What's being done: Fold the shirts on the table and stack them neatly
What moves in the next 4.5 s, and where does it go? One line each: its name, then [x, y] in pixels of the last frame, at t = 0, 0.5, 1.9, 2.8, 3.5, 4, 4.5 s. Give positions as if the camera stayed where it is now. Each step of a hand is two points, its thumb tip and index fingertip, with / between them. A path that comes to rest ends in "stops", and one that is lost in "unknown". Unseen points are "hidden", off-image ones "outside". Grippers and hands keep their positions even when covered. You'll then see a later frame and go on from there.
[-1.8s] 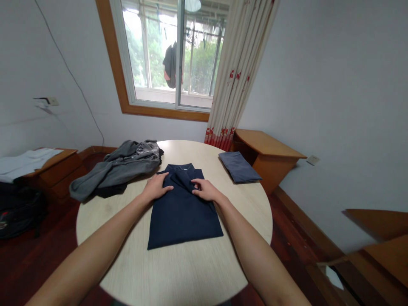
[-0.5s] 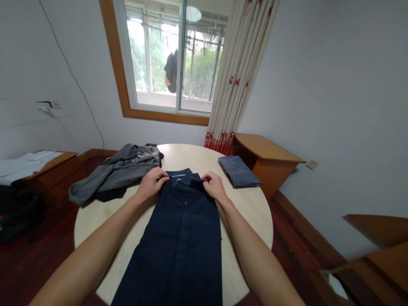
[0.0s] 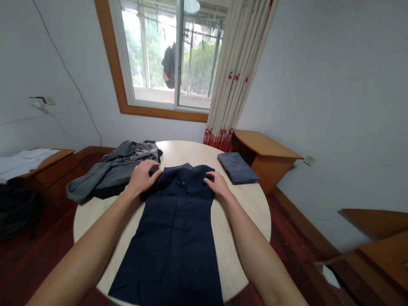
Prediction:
navy blue shirt: [177, 225] [177, 225] [192, 216] [181, 184] [169, 164] [125, 159] [120, 164]
left hand: [159, 171]/[158, 167] [162, 177]/[162, 177] [189, 213]/[192, 185] [180, 198]/[176, 172] [165, 165]/[164, 158] [144, 163]/[137, 153] [179, 188]/[181, 187]
right hand: [205, 180]/[205, 174] [215, 176]/[214, 175] [219, 166]/[218, 163] [199, 176]/[198, 175] [209, 168]/[207, 165] [229, 172]/[230, 168] [235, 176]/[235, 170]

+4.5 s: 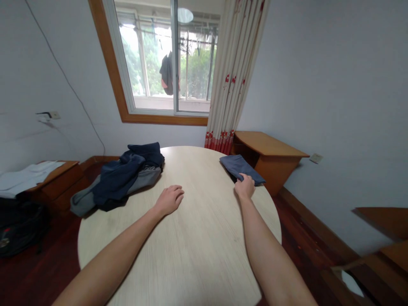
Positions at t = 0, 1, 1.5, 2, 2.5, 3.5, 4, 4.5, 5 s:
gray-blue polo shirt: [241, 169] [196, 203] [195, 209] [194, 217] [195, 217] [191, 234] [192, 233] [187, 230] [188, 229]
left hand: [182, 197]/[185, 195] [172, 187]/[175, 183] [183, 207]/[184, 185] [173, 186]/[172, 176] [182, 202]/[184, 197] [176, 193]/[177, 192] [175, 196]/[173, 196] [153, 173]/[152, 169] [181, 205]/[179, 191]
right hand: [239, 180]/[239, 175] [216, 182]/[215, 180] [213, 198]/[207, 192] [213, 181]/[212, 183] [201, 195]/[198, 189] [207, 180]/[208, 184] [206, 191]/[200, 187] [217, 183]/[217, 181] [209, 191]/[210, 191]

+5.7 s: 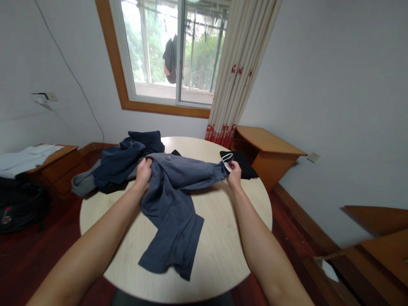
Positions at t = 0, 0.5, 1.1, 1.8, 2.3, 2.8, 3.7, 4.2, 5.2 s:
gray-blue polo shirt: [173, 202] [177, 216] [178, 216] [136, 131] [131, 148] stops
black polo shirt: [243, 165] [243, 165] [243, 165] [243, 165] [238, 164] [198, 176] [183, 213] stops
left hand: [153, 155]/[154, 157] [184, 174]/[185, 170] [188, 186]/[186, 170] [155, 118]/[141, 115] [175, 155]/[170, 146] [183, 190]/[190, 180] [176, 179]/[174, 167] [178, 187]/[176, 187] [169, 164]/[170, 166]
right hand: [223, 162]/[225, 163] [184, 187]/[185, 170] [200, 171]/[196, 167] [230, 165]/[231, 164] [227, 173]/[229, 170] [218, 174]/[213, 168] [207, 176]/[204, 169] [200, 183]/[199, 183] [199, 177]/[201, 179]

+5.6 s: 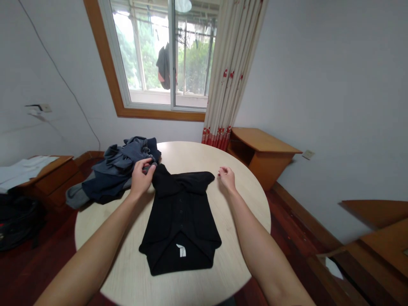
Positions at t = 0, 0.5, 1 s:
left hand: [155, 164]/[154, 161] [178, 191]/[182, 188] [156, 166]/[155, 164]
right hand: [219, 165]/[219, 168] [194, 192]/[191, 190] [221, 166]/[220, 165]

